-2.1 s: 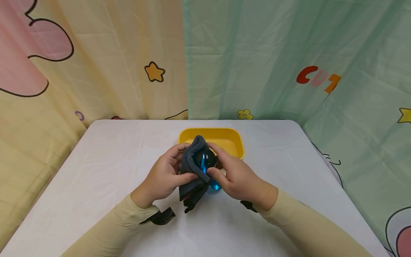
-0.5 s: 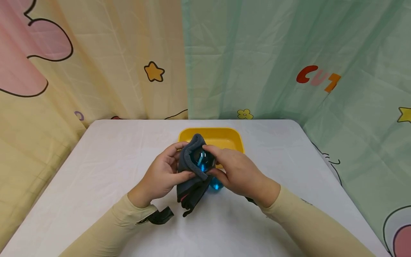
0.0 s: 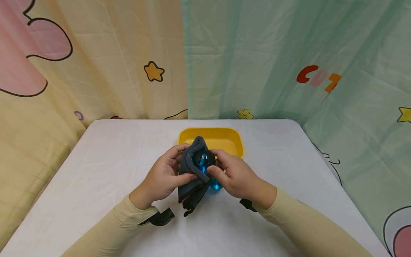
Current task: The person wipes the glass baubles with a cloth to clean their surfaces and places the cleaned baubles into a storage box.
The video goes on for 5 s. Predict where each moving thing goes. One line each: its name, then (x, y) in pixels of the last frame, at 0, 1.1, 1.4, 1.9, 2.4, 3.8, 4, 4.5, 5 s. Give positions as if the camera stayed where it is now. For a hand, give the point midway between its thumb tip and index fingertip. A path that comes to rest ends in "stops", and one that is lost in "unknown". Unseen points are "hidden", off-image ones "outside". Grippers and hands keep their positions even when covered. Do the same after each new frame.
dark gray cloth: (191, 176) (190, 175) (190, 176) (189, 174) (182, 172) (156, 166) (157, 167) (157, 169) (160, 170)
green glass ball: (204, 161) (198, 165) (198, 164) hidden hidden (195, 144) (194, 146) (190, 151) (199, 157)
left hand: (194, 162) (193, 162) (193, 162) (190, 161) (184, 157) (152, 155) (153, 156) (153, 158) (157, 158)
right hand: (203, 160) (204, 164) (202, 162) (201, 162) (199, 158) (190, 144) (190, 147) (188, 151) (193, 146)

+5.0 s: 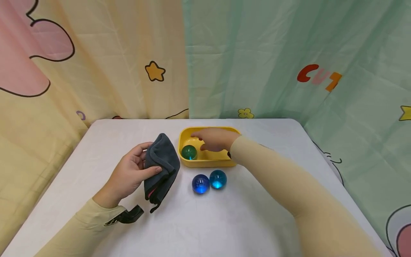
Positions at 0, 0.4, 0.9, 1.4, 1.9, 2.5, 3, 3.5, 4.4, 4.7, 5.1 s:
dark gray cloth: (161, 169) (165, 170) (168, 172) (170, 174) (174, 175) (178, 176) (187, 181) stops
teal glass ball: (218, 179) (218, 179) (218, 180) (220, 180) (220, 181) (217, 172) (205, 169) (204, 167) (201, 165) stops
left hand: (158, 157) (162, 159) (166, 161) (168, 163) (171, 163) (178, 165) (190, 169) stops
right hand: (194, 145) (207, 168) (214, 182) (216, 182) (216, 182) (213, 176) (203, 171) (203, 168) stops

